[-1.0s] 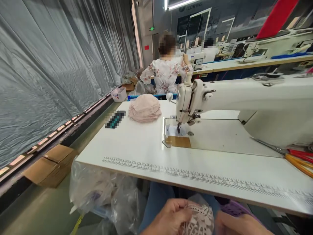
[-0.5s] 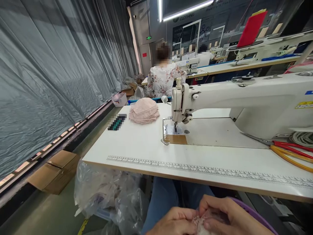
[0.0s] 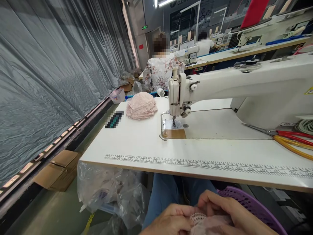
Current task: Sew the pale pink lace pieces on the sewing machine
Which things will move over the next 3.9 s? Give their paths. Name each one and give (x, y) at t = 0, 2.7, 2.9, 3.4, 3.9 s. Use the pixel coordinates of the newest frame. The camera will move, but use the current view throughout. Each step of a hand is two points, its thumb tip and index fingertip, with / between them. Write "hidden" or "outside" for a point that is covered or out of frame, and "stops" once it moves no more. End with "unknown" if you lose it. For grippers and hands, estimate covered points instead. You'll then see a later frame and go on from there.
pale pink lace piece with sheer mesh: (208, 224) (193, 220) (188, 220) (190, 225) (183, 229)
left hand: (207, 233)/(214, 229) (185, 217)/(189, 224) (178, 216)/(181, 221) (194, 234)/(191, 233) outside

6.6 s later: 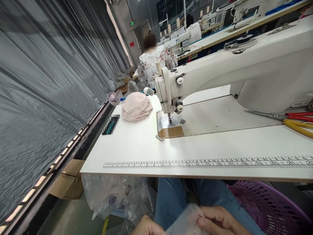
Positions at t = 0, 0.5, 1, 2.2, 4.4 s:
pale pink lace piece with sheer mesh: hidden (187, 225) (188, 228) outside outside

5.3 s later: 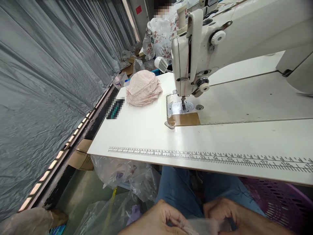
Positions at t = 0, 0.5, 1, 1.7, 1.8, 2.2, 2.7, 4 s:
pale pink lace piece with sheer mesh: (202, 228) (198, 228) (203, 228) outside outside outside outside (191, 234)
left hand: outside outside outside outside outside outside outside (184, 233)/(188, 233)

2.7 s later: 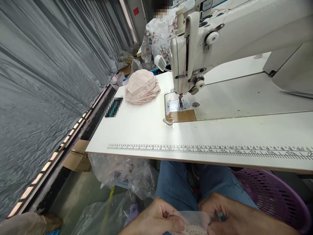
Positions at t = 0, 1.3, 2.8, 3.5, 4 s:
pale pink lace piece with sheer mesh: (192, 224) (189, 221) (184, 216) stops
left hand: (184, 226)/(191, 225) (183, 219)/(186, 221) (178, 209)/(169, 224) (177, 209)/(168, 220) (176, 208)/(169, 220)
right hand: outside outside/(210, 226) (192, 232)/(200, 227) (187, 223)/(196, 231) (190, 224)/(196, 230)

